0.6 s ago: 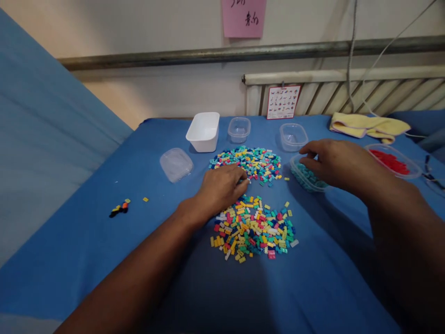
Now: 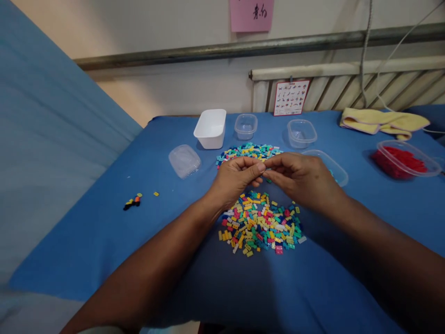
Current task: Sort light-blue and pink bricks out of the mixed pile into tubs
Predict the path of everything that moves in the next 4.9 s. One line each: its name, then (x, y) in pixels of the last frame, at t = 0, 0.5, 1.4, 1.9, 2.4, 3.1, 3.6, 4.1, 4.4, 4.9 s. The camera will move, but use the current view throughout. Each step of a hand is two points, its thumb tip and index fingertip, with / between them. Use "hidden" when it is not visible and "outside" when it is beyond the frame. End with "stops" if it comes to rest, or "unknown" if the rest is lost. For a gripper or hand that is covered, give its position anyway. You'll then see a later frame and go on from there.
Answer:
small light-blue brick: (264, 168) (266, 172) (306, 152) hidden hidden hidden hidden hidden hidden hidden
pile of mixed, mostly yellow and green bricks: (261, 225) (261, 225) (261, 225) (273, 221) (256, 224) stops
left hand: (270, 166)/(262, 169) (269, 171)/(270, 168) (275, 186)/(278, 178) (286, 242)/(293, 211) (273, 191)/(275, 180) (270, 195)/(271, 192) (267, 192)/(269, 190) (264, 177)/(263, 175) (264, 173)/(269, 172) (230, 155)/(232, 150)
right hand: (266, 173)/(262, 170) (270, 175)/(267, 172) (306, 157)/(302, 154) (287, 171)/(283, 172) (282, 173)/(276, 173) (280, 179)/(280, 184) (278, 182)/(276, 185) (263, 176)/(263, 170) (261, 176)/(260, 168) (324, 158)/(317, 153)

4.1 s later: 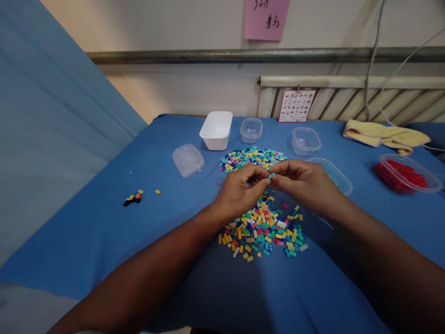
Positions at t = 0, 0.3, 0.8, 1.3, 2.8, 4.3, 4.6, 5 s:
left hand: (270, 181)/(269, 179) (270, 177)/(275, 176) (236, 157)/(238, 152) (246, 173)/(254, 168) (253, 170)/(259, 164) (244, 171)/(240, 184) (237, 168)/(240, 172) (232, 164)/(236, 164)
right hand: (269, 180)/(268, 174) (268, 179)/(265, 171) (328, 166)/(321, 161) unknown

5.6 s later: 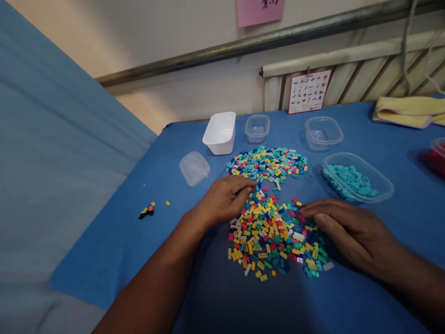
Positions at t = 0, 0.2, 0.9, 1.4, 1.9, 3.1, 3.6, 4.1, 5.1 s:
left hand: (250, 188)/(259, 185) (242, 178)/(249, 173) (238, 184)/(244, 184) (245, 186)/(243, 186) (244, 189)/(255, 183) (260, 189)/(260, 190) (304, 177)/(306, 177) (308, 151)/(313, 146) (269, 171)/(262, 153)
right hand: (317, 222)/(301, 218) (318, 221)/(301, 217) (314, 226)/(300, 219) (313, 225)/(300, 220) (313, 224)/(300, 221) (308, 222)/(300, 220) (306, 234)/(301, 234) (308, 222)/(303, 225) (306, 219)/(299, 223)

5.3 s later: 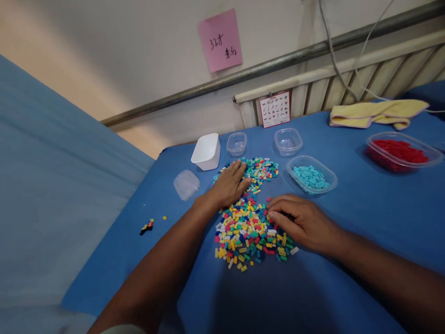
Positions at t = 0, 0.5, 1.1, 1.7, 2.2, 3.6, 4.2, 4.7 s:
pile of mixed, mostly yellow and green bricks: (250, 234) (250, 234) (250, 234) (250, 234) (256, 242) (254, 231) (251, 227) (252, 234)
left hand: (253, 180)/(246, 165) (277, 185)/(271, 166) (246, 185)/(240, 169) (260, 188)/(252, 169) (264, 279)/(256, 225) (253, 220)/(257, 205) (245, 216)/(248, 211) (250, 220)/(252, 212)
right hand: (271, 216)/(269, 220) (271, 216)/(270, 221) (273, 218)/(272, 226) (274, 223)/(265, 220) (268, 260)/(254, 221) (259, 226)/(254, 196) (261, 222)/(255, 202) (257, 229)/(250, 204)

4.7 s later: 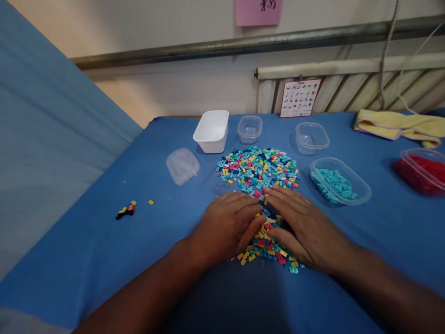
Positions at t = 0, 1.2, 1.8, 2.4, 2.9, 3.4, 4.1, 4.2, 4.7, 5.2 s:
left hand: (264, 222)/(265, 212) (253, 201)/(256, 194) (237, 194)/(249, 191) (236, 204)/(252, 204) (243, 196)/(253, 186) (243, 197)/(252, 186) (239, 200)/(251, 189) (244, 199)/(251, 191) (244, 196)/(250, 195) (238, 184)/(238, 177)
right hand: (269, 233)/(263, 202) (272, 231)/(263, 206) (291, 242)/(279, 233) (297, 231)/(284, 230) (294, 230)/(284, 231) (292, 228)/(284, 231) (292, 225)/(285, 231) stops

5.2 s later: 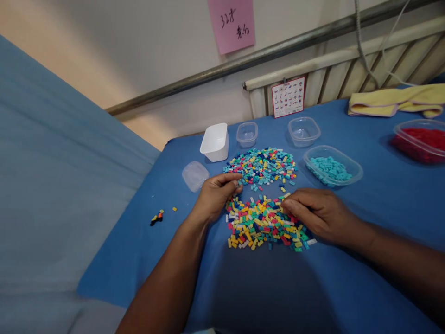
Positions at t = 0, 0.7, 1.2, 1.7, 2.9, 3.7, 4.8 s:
small light-blue brick: (238, 183) (323, 147) hidden hidden hidden hidden hidden
left hand: (241, 182)/(242, 176) (314, 150)/(326, 148) (259, 170)/(265, 171) (254, 185)/(258, 186) (258, 195)/(266, 195) (259, 196)/(266, 196) (303, 161)/(310, 157)
right hand: (287, 205)/(287, 216) (286, 211)/(290, 219) (289, 208)/(297, 220) (289, 209)/(293, 219) (290, 210)/(295, 221) (289, 211)/(298, 222) (288, 206)/(297, 218)

